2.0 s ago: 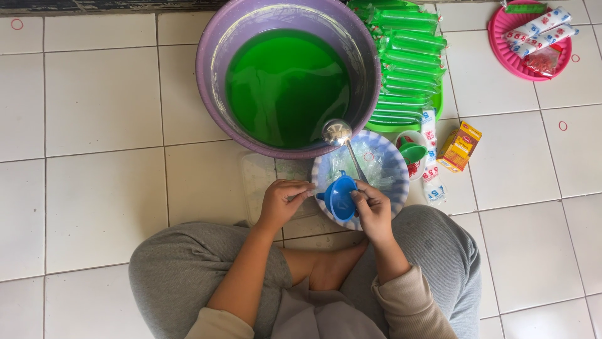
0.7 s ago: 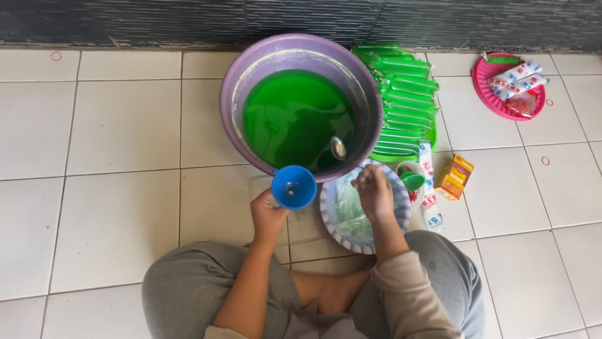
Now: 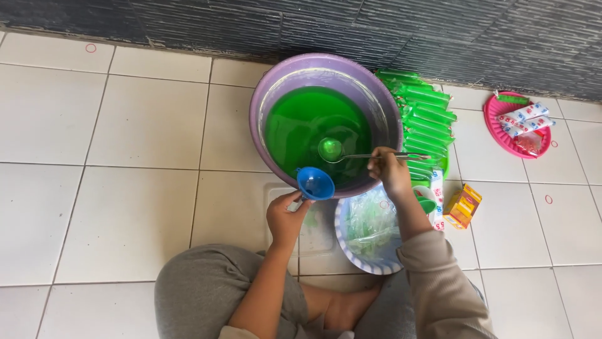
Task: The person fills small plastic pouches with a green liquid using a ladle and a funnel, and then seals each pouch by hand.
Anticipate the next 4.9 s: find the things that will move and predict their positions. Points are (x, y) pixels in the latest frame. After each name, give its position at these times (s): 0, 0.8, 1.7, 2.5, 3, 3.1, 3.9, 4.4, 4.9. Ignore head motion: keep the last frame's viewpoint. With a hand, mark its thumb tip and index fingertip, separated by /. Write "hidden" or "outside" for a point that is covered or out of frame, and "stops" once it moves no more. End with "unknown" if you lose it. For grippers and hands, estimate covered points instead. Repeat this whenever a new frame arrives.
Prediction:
blue plastic funnel: (315, 184) (322, 187) (321, 186) (309, 182) (294, 177) (300, 176) (302, 178) (318, 191) (373, 221)
metal ladle: (356, 156) (376, 165) (374, 169) (380, 163) (365, 173) (369, 169) (367, 177) (361, 197) (365, 199)
narrow clear plastic pouch: (307, 205) (314, 220) (313, 218) (313, 220) (291, 202) (293, 201) (295, 203) (308, 217) (325, 216)
left hand: (312, 201)/(306, 192) (319, 204)/(314, 193) (317, 203)/(313, 191) (310, 199)/(309, 188) (298, 197)/(301, 189) (302, 195)/(304, 183) (302, 197)/(304, 183) (316, 207)/(320, 196) (325, 215)/(334, 208)
right hand: (383, 153)/(373, 155) (396, 187)/(384, 186) (410, 165)/(395, 168) (401, 188)/(391, 185) (385, 170)/(378, 172) (396, 166)/(384, 170) (411, 184)/(400, 184) (383, 223)/(370, 216) (385, 228)/(382, 219)

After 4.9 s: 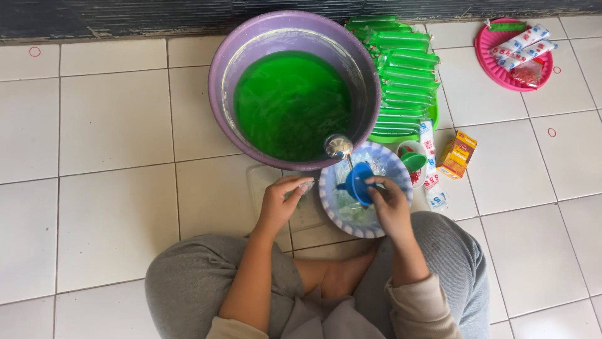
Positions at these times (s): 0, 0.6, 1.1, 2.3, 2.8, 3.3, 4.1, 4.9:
blue plastic funnel: (359, 184) (345, 192) stops
narrow clear plastic pouch: (305, 187) (307, 185) (309, 191) (328, 204) (352, 204) (346, 217) (331, 232) (422, 231)
left hand: (305, 186)/(313, 177) (304, 190)/(298, 172) (310, 193)/(314, 194) (321, 201)/(326, 202) (350, 225)/(354, 234) (349, 238)/(353, 244) (331, 231)/(335, 223) (373, 190)/(377, 201)
right hand: (370, 189)/(366, 181) (305, 184)/(301, 177) (310, 191)/(306, 186) (336, 210)/(327, 192) (352, 205)/(352, 202) (409, 173)/(411, 175) (375, 270)/(357, 266) (318, 187)/(342, 148)

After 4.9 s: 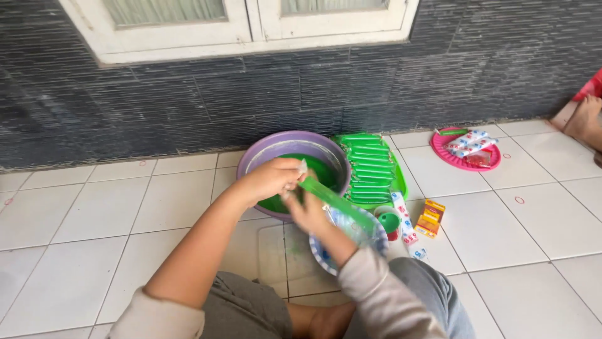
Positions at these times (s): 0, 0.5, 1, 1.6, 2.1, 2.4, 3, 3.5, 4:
narrow clear plastic pouch: (334, 201) (308, 178) (319, 280) (318, 282) (306, 233) (308, 284) (289, 248) (288, 263) (286, 259)
left hand: (301, 175)/(304, 181) (297, 202)/(296, 211) (306, 236)/(304, 245) (316, 242)/(314, 250) (305, 231)/(306, 242) (305, 250)/(302, 258) (280, 254)/(282, 256) (291, 257)/(296, 258) (296, 251)/(298, 248)
right hand: (283, 190)/(294, 168) (281, 248)/(282, 242) (311, 242)/(311, 245) (320, 242)/(322, 248) (303, 249)/(313, 254) (331, 233)/(318, 245) (307, 246)/(300, 255) (301, 258)/(296, 263) (299, 258)/(295, 257)

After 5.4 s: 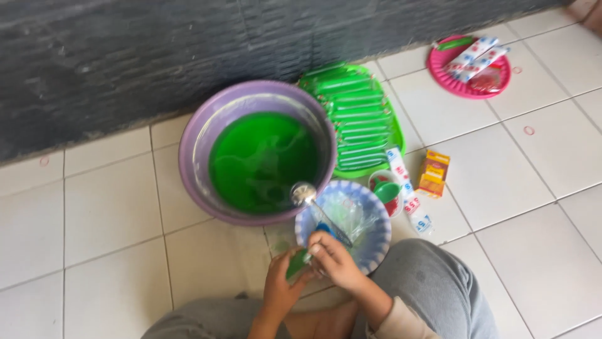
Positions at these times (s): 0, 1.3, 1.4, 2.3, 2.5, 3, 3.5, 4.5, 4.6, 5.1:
blue plastic funnel: (324, 230) (324, 230) (324, 230) (319, 246) (317, 250) (324, 241) (320, 244) (273, 240) (273, 236) (258, 223)
metal ladle: (316, 208) (316, 208) (316, 208) (316, 208) (316, 208) (316, 208) (316, 208) (323, 211) (312, 213) (293, 188)
narrow clear plastic pouch: hidden hidden hidden (311, 245) (294, 243) (262, 252) (290, 256) (256, 259) (257, 257) (255, 248)
left hand: (312, 273)/(298, 249) (305, 181)/(309, 171) (285, 219)/(288, 213) (306, 265)/(304, 246) (281, 258)/(284, 254) (270, 248)/(263, 249) (293, 253)/(292, 250) (268, 242)/(267, 242) (267, 240)/(266, 238) (263, 239)/(256, 233)
right hand: (314, 245)/(312, 252) (365, 186)/(363, 185) (354, 221)/(360, 220) (308, 260)/(304, 256) (307, 255)/(306, 239) (339, 243)/(335, 228) (328, 242)/(327, 228) (363, 222)/(350, 231) (362, 221)/(341, 224) (293, 194)/(296, 191)

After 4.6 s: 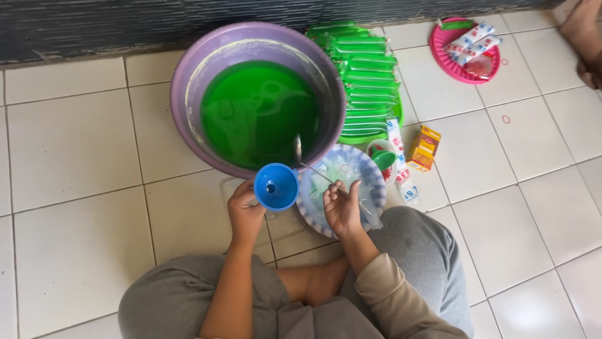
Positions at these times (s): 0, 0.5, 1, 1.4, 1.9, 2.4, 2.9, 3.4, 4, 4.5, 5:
blue plastic funnel: (276, 186) (259, 173) (265, 168) (265, 171) (265, 167) (267, 168) (264, 172) (264, 182) (258, 184) (281, 157) (273, 162)
metal ladle: (313, 169) (301, 139) (306, 143) (293, 161) (313, 137) (309, 139) (285, 171) (309, 142) (322, 137) (337, 167) (362, 135)
narrow clear plastic pouch: (261, 204) (256, 197) (268, 203) (269, 205) (264, 204) (265, 206) (263, 208) (261, 214) (267, 211) (276, 192) (272, 202)
left hand: (273, 188)/(272, 186) (266, 188)/(259, 181) (265, 186)/(258, 175) (264, 185)/(255, 176) (266, 184)/(257, 174) (269, 184)/(262, 176) (266, 184)/(259, 176) (266, 192)/(261, 185) (264, 198)/(261, 194) (288, 172)/(277, 160) (280, 183)/(274, 172)
right hand: (361, 182)/(339, 183) (300, 146)/(303, 143) (324, 134)/(319, 138) (313, 176)/(312, 176) (316, 141)/(320, 140) (336, 123)/(330, 131) (309, 203)/(312, 201) (319, 144)/(317, 141) (355, 121)/(337, 130) (365, 168)/(349, 176) (397, 144)/(384, 143)

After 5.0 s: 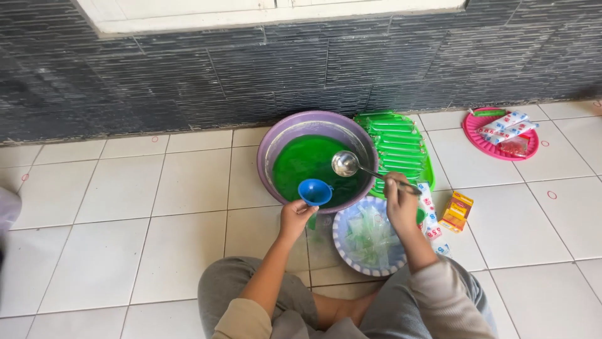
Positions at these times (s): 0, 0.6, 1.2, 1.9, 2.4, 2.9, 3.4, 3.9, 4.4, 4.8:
blue plastic funnel: (314, 192) (305, 197) (312, 192) (316, 185) (310, 187) (311, 200) (344, 220) (358, 241) stops
metal ladle: (367, 171) (350, 193) (351, 170) (353, 172) (345, 187) (358, 206) stops
narrow clear plastic pouch: (311, 220) (307, 225) (311, 222) (313, 213) (306, 216) (309, 227) (311, 237) (312, 237) (314, 227) (335, 249)
left hand: (318, 207)/(315, 199) (311, 212)/(306, 205) (316, 206)/(312, 199) (319, 197)/(315, 187) (312, 201)/(309, 194) (313, 214)/(309, 207) (314, 232)/(315, 227) (311, 235)/(310, 225) (319, 227)/(320, 234) (345, 222)/(343, 228)
right hand: (391, 179)/(384, 179) (360, 184)/(359, 190) (383, 159)/(377, 160) (386, 170)/(380, 168) (382, 188)/(377, 188) (365, 228)/(352, 230) (349, 238)/(350, 219) (315, 237)/(312, 228) (313, 224)/(308, 220) (334, 261)/(319, 235)

